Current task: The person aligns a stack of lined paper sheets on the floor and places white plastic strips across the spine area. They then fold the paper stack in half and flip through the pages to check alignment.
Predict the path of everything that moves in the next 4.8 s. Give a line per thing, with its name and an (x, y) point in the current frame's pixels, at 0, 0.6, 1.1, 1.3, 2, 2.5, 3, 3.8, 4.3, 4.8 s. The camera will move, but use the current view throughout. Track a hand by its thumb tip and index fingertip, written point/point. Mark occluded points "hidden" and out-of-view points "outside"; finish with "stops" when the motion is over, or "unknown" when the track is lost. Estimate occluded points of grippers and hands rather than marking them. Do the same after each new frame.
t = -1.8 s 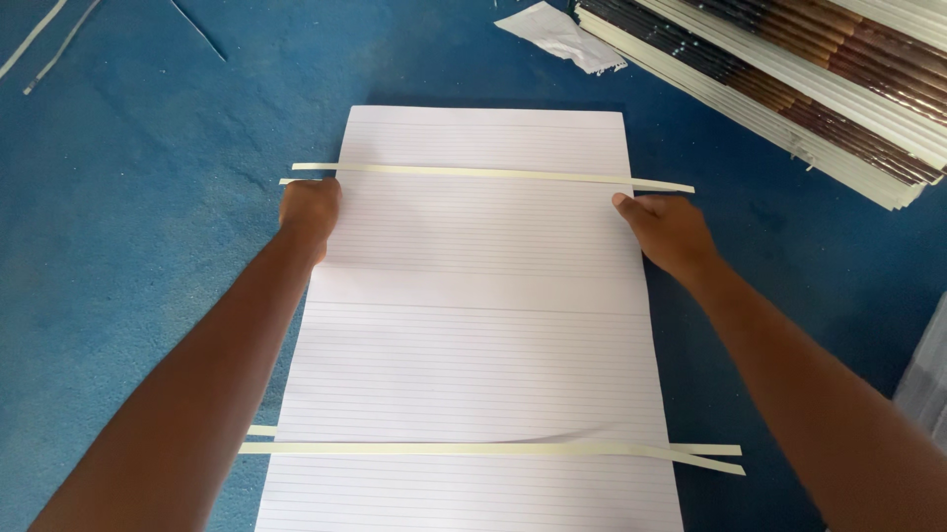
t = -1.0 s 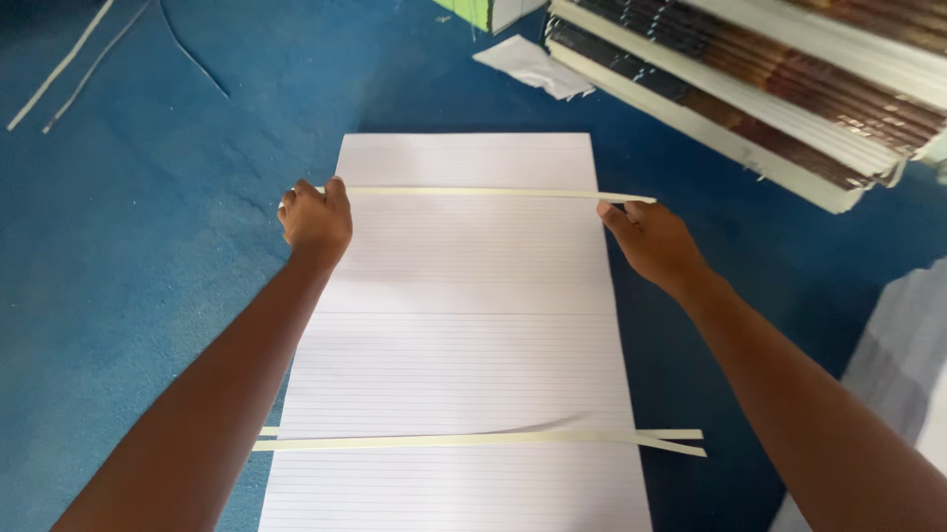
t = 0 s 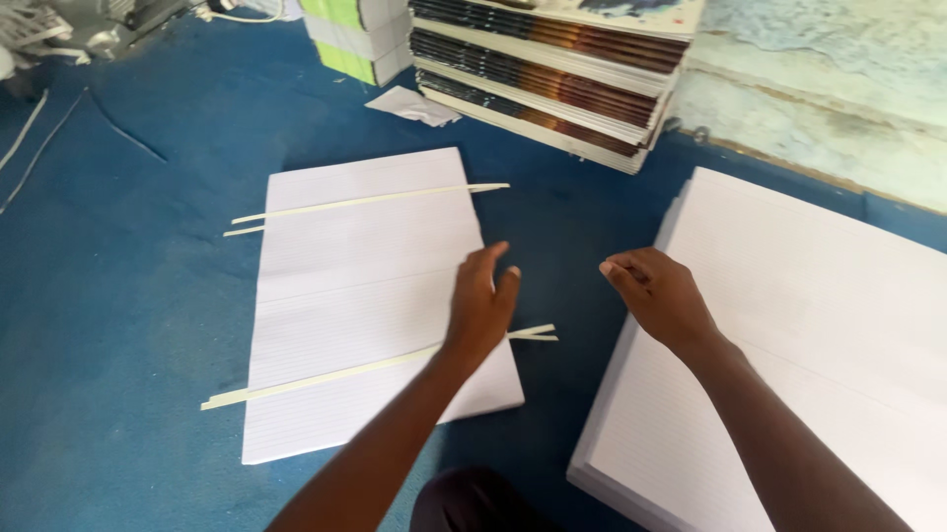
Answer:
sheaf of lined paper sheets: (806, 362) (806, 362) (806, 362) (806, 362) (806, 362) (806, 362) (806, 362) (806, 362) (806, 362) (760, 333)
left hand: (513, 270)/(503, 245) (713, 439)/(717, 388) (734, 472)/(740, 438) (731, 470)/(736, 439) (725, 460)/(732, 432) (737, 463)/(728, 441) outside/(862, 501) outside outside outside
right hand: (605, 266)/(610, 269) (741, 395)/(745, 387) (860, 506)/(865, 487) outside/(916, 523) outside outside outside outside outside outside

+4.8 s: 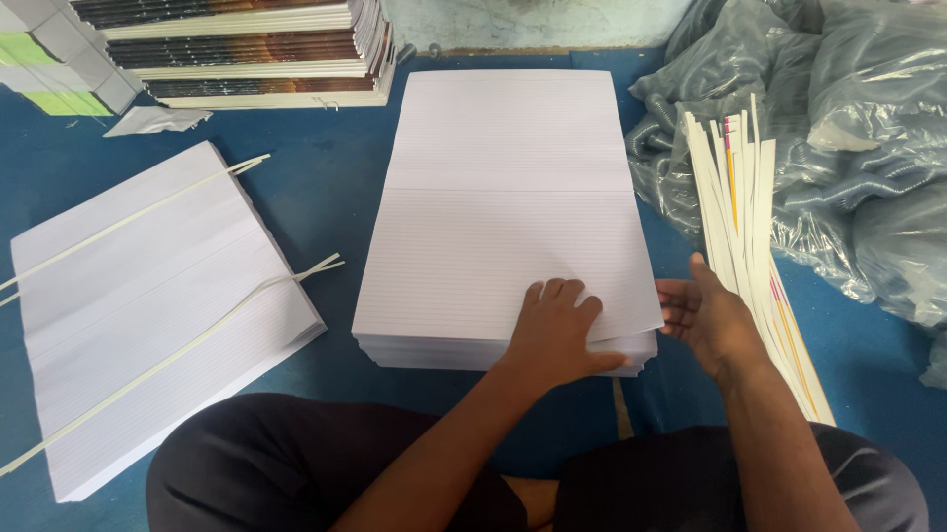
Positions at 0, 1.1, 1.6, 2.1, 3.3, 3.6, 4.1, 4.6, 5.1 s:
left hand: (625, 367)/(592, 311) (627, 298)/(611, 301) (642, 304)/(614, 310) (620, 261)/(606, 294) (628, 274)/(612, 288) (620, 286)/(609, 299) (609, 269)/(611, 288) (598, 247)/(605, 268) (571, 201)/(582, 221)
right hand: (697, 257)/(653, 289) (676, 267)/(643, 298) (657, 272)/(631, 316) (638, 319)/(645, 359) (649, 323)/(652, 358) (642, 323)/(660, 364) (638, 311)/(656, 345) (630, 308)/(657, 354) (600, 290)/(630, 313)

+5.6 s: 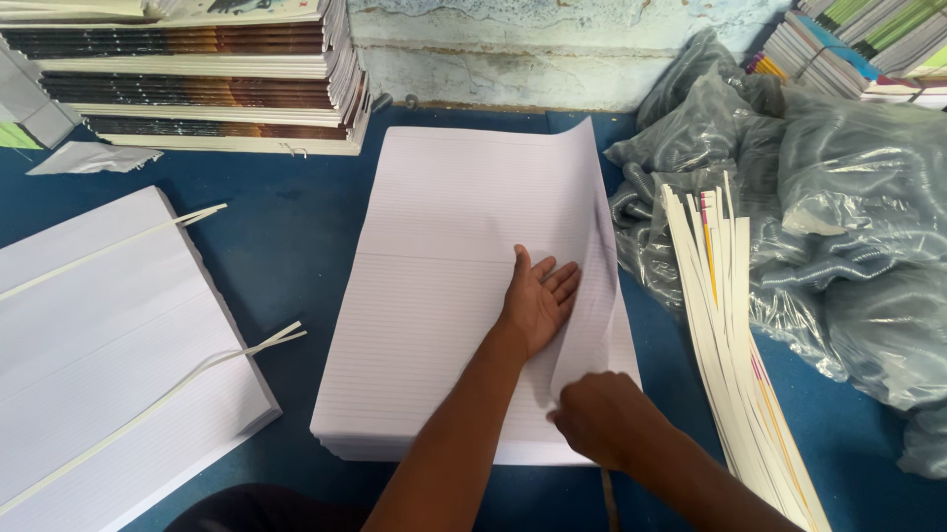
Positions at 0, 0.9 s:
sheaf of lined paper sheets: (583, 273) (560, 242)
left hand: (515, 247)/(553, 260) (479, 196)/(535, 209)
right hand: (548, 422)/(586, 435) (575, 437)/(607, 442)

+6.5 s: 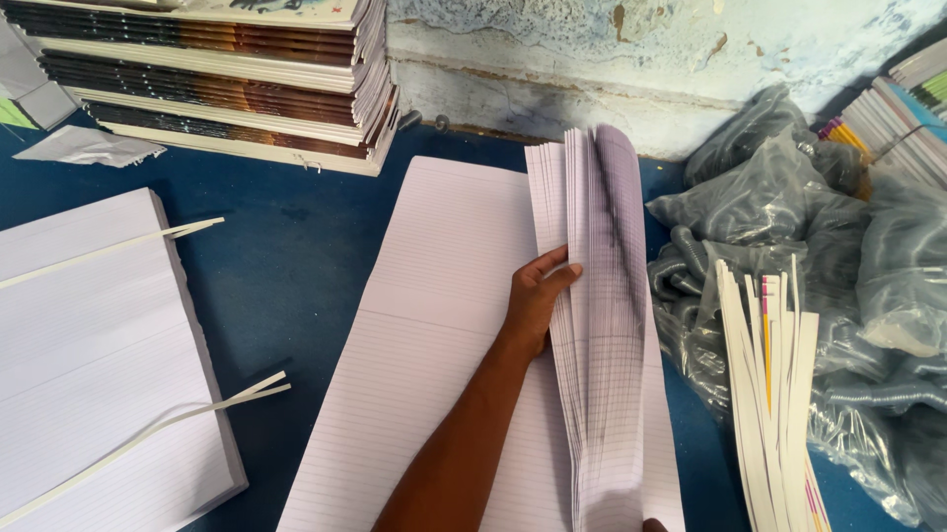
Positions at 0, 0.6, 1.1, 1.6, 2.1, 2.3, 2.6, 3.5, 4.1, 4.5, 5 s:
left hand: (578, 269)/(577, 250) (572, 265)/(577, 247) (569, 269)/(566, 237) (559, 273)/(574, 249) (579, 261)/(569, 249) (584, 266)/(571, 249) (587, 270)/(573, 249) (567, 279)/(574, 243) (591, 271)/(580, 256) stops

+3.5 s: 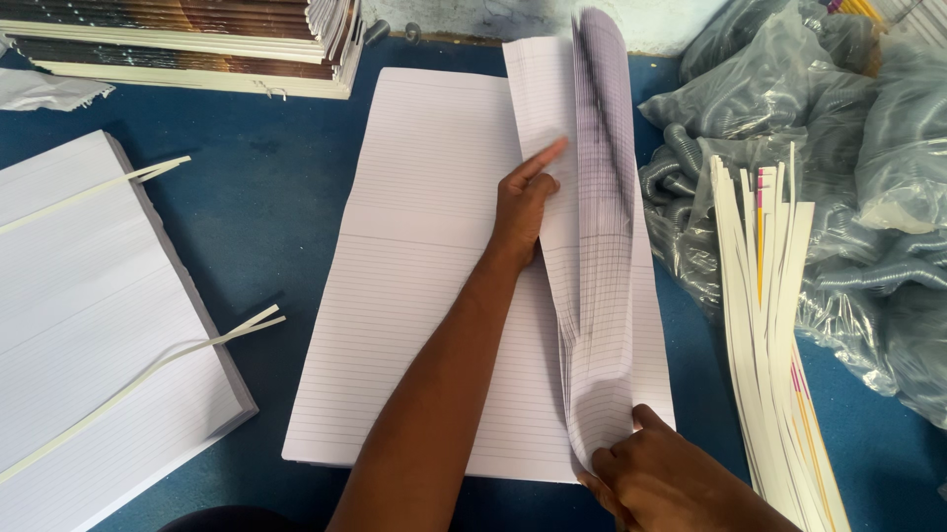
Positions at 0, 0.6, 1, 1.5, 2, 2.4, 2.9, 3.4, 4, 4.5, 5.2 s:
left hand: (556, 184)/(562, 145) (580, 170)/(569, 159) (582, 174)/(571, 159) (579, 179)/(571, 161) (571, 179)/(569, 158) (569, 180)/(567, 158) (559, 186)/(575, 160) (582, 175)/(573, 163) (578, 178)/(574, 163) (558, 180)/(573, 159) (586, 176)/(572, 162)

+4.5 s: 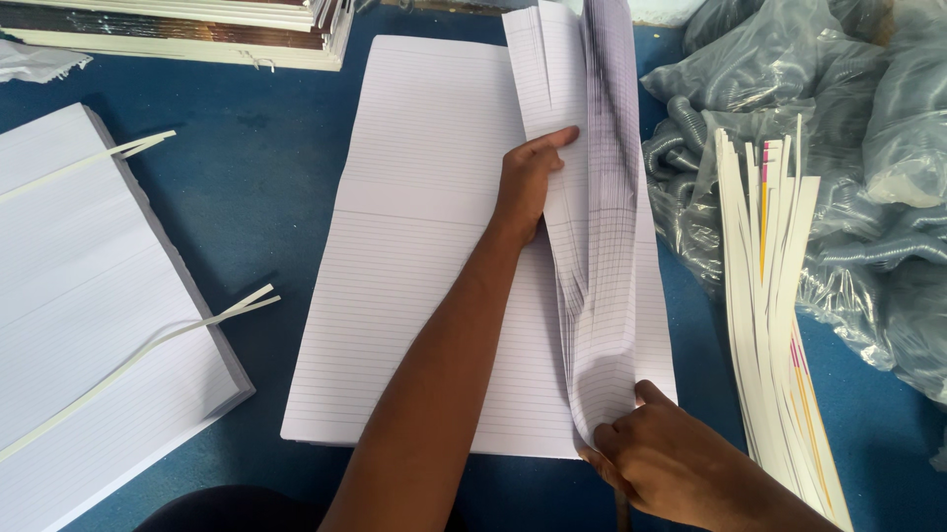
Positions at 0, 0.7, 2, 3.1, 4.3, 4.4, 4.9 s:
left hand: (563, 152)/(578, 131) (593, 147)/(578, 134) (581, 147)/(587, 137) (586, 162)/(579, 121) (606, 160)/(593, 143) (604, 160)/(593, 143) (599, 165)/(593, 145)

